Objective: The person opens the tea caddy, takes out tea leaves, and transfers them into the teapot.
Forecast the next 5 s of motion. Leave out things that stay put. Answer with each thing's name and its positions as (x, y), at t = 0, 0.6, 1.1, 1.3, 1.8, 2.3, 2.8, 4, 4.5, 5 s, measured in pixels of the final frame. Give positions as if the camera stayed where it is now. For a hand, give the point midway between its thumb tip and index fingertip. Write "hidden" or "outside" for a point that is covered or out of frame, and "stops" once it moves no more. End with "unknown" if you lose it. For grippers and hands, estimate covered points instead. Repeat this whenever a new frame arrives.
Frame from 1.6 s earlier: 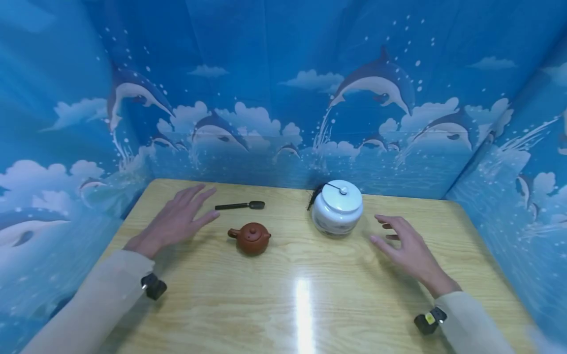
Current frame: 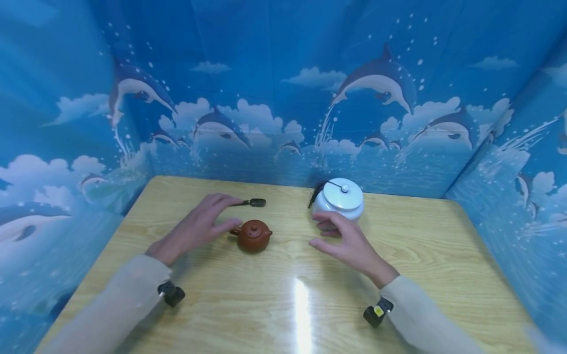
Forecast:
brown clay teapot lid: (254, 229) (254, 229) (254, 229) (254, 229) (255, 228) (255, 228) (255, 235) (258, 274) stops
left hand: (241, 211) (250, 220) (254, 228) (254, 228) (254, 228) (253, 227) (253, 233) (259, 273) (259, 277) (260, 264)
right hand: (311, 227) (282, 226) (268, 229) (264, 229) (260, 232) (260, 232) (260, 231) (261, 232) (260, 232) (269, 229)

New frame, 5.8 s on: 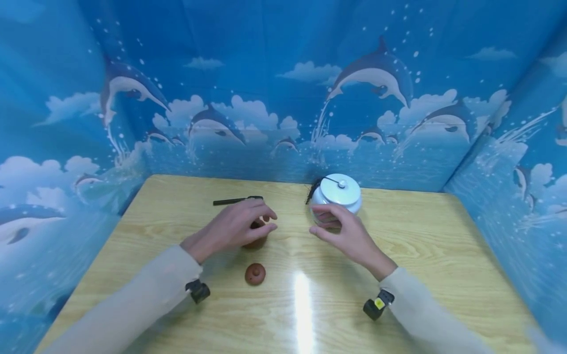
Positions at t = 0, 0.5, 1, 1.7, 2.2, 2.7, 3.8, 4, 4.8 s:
left hand: (275, 225) (294, 209) (304, 201) (319, 191) (333, 185) (342, 186) stops
right hand: (310, 217) (345, 206) (360, 198) (357, 195) (349, 195) stops

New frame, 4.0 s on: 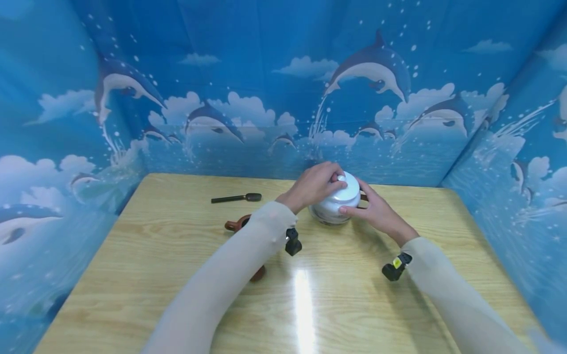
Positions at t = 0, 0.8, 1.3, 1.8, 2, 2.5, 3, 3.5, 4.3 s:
white tea caddy lid with tassel: (342, 185) (342, 184) (344, 181) (339, 190) (337, 195) (327, 221) (319, 242) (317, 254) (316, 257)
left hand: (344, 181) (343, 181) (344, 178) (340, 187) (338, 193) (330, 219) (322, 242) (320, 255) (320, 257)

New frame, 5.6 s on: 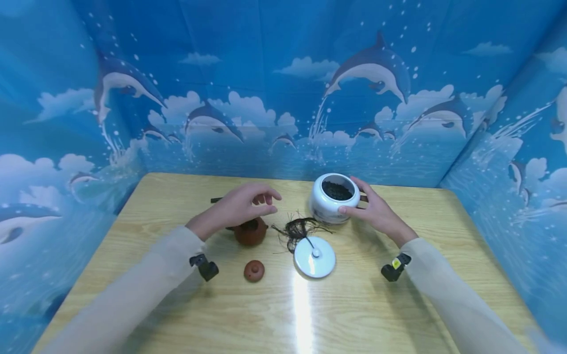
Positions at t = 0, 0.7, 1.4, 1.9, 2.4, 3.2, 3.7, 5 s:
dark tea scoop: (218, 200) (218, 200) (242, 196) (242, 192) (244, 187) (268, 172) (292, 169) (327, 180)
left hand: (279, 205) (239, 190) (222, 200) (223, 193) (224, 184) (243, 167) (266, 164) (317, 178)

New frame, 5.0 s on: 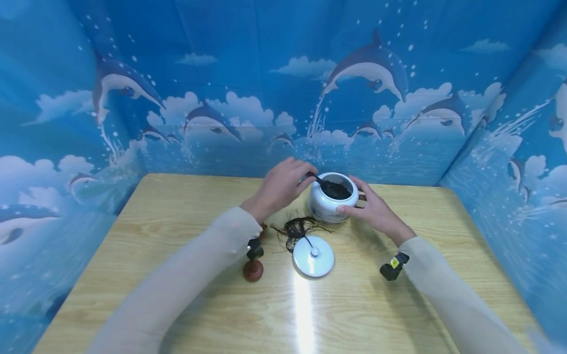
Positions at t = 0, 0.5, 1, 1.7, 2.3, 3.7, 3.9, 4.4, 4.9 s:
dark tea scoop: (318, 180) (323, 184) (327, 185) (322, 184) (317, 181) (287, 165) (277, 165) (257, 171) (235, 183)
scoopful of dark tea leaves: hidden hidden hidden hidden (336, 190) (309, 165) (299, 166) (280, 172) (259, 183)
left hand: (315, 177) (320, 187) (325, 188) (319, 184) (311, 176) (269, 158) (257, 157) (234, 164) (212, 175)

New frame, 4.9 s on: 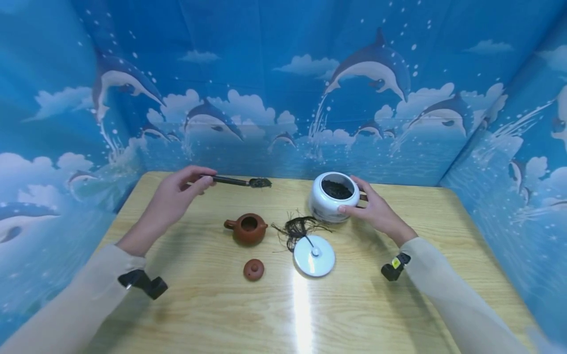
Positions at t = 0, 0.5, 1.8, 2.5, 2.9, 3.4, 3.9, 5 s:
dark tea scoop: (237, 182) (227, 197) (226, 215) (227, 213) (227, 211) (227, 208) (228, 210) (248, 191)
scoopful of dark tea leaves: (260, 182) (250, 199) (247, 222) (247, 221) (247, 222) (248, 222) hidden hidden
left hand: (213, 173) (202, 188) (207, 205) (212, 204) (214, 206) (212, 203) (213, 204) (228, 181)

